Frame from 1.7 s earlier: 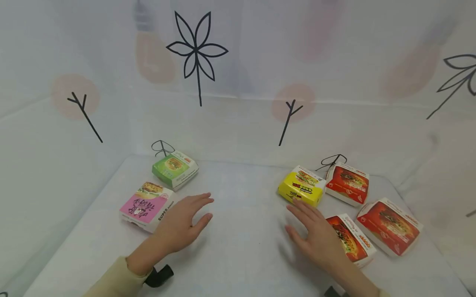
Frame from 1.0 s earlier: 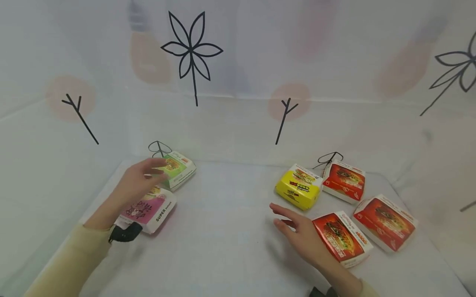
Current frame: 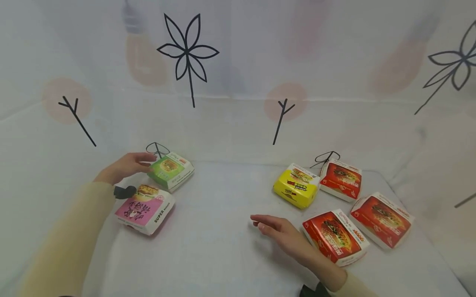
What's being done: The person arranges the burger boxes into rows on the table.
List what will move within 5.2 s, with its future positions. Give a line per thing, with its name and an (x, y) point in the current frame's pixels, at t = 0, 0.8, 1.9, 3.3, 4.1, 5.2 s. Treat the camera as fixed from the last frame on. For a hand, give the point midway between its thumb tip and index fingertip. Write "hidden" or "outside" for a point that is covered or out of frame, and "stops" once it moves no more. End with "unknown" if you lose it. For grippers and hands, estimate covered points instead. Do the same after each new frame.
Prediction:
green and white burger box: (171, 171) (182, 174) (211, 179) (219, 179) (222, 179) (224, 180)
left hand: (161, 165) (174, 169) (205, 175) (215, 177) (212, 176) (219, 181)
right hand: (261, 222) (262, 212) (250, 177) (242, 172) (247, 177) (246, 180)

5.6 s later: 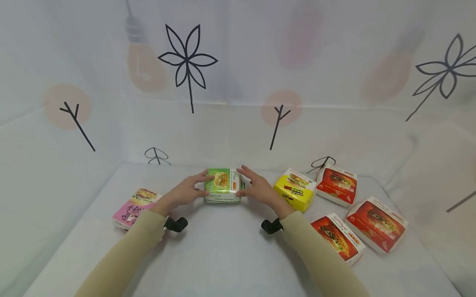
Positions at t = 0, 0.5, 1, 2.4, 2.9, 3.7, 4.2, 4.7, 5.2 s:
left hand: (218, 186) (215, 183) (215, 183) (224, 188) (222, 185) (221, 181) (219, 180) (210, 179) (177, 182)
right hand: (243, 181) (243, 187) (242, 189) (237, 190) (238, 185) (238, 182) (239, 182) (243, 181) (237, 187)

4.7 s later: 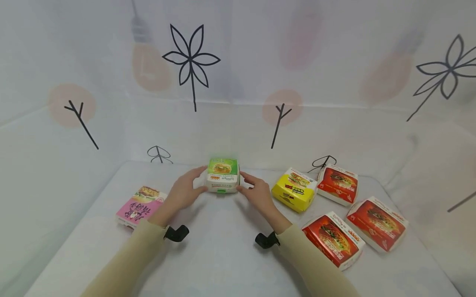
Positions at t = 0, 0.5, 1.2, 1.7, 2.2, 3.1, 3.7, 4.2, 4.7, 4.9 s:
pink and white burger box: (142, 208) (142, 208) (147, 207) (159, 210) (179, 213) (216, 217) stops
left hand: (212, 177) (179, 180) (143, 200) (155, 206) (176, 209) (216, 212) (210, 212) (207, 212) (210, 218) (209, 217)
right hand: (244, 180) (239, 186) (220, 202) (216, 205) (218, 204) (227, 202) (234, 205) (233, 205) (230, 209) (231, 209)

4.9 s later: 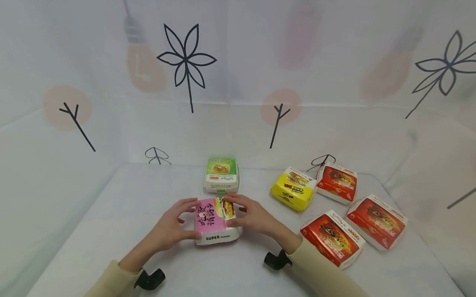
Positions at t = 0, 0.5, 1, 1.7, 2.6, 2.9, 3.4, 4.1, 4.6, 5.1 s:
pink and white burger box: (217, 220) (213, 222) (213, 223) (217, 221) (218, 220) (218, 219) (219, 215) (219, 208) stops
left hand: (209, 219) (203, 221) (202, 219) (217, 227) (213, 224) (210, 221) (212, 220) (214, 212) stops
right hand: (230, 211) (236, 215) (233, 219) (229, 220) (233, 223) (234, 222) (235, 218) (235, 212) (235, 211) (242, 205)

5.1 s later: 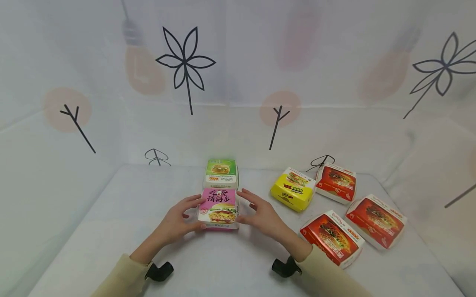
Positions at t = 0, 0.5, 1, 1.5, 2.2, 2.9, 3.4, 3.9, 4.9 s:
yellow and white burger box: (293, 189) (293, 189) (293, 189) (293, 189) (293, 188) (288, 189) (278, 186) (266, 184) (263, 184)
right hand: (242, 205) (264, 196) (301, 182) (319, 176) (315, 182) (309, 182) (299, 179) (286, 178) (283, 177)

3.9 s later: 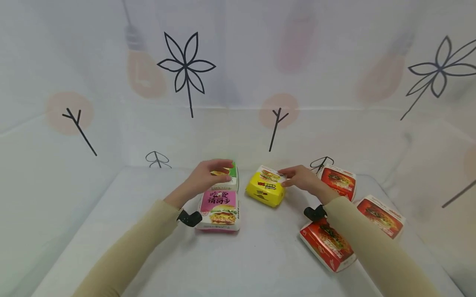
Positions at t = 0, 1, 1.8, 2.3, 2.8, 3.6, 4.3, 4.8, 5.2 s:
left hand: (239, 171) (263, 180) (268, 180) (270, 183) (269, 181) (265, 183) (263, 181) (268, 183) (271, 185)

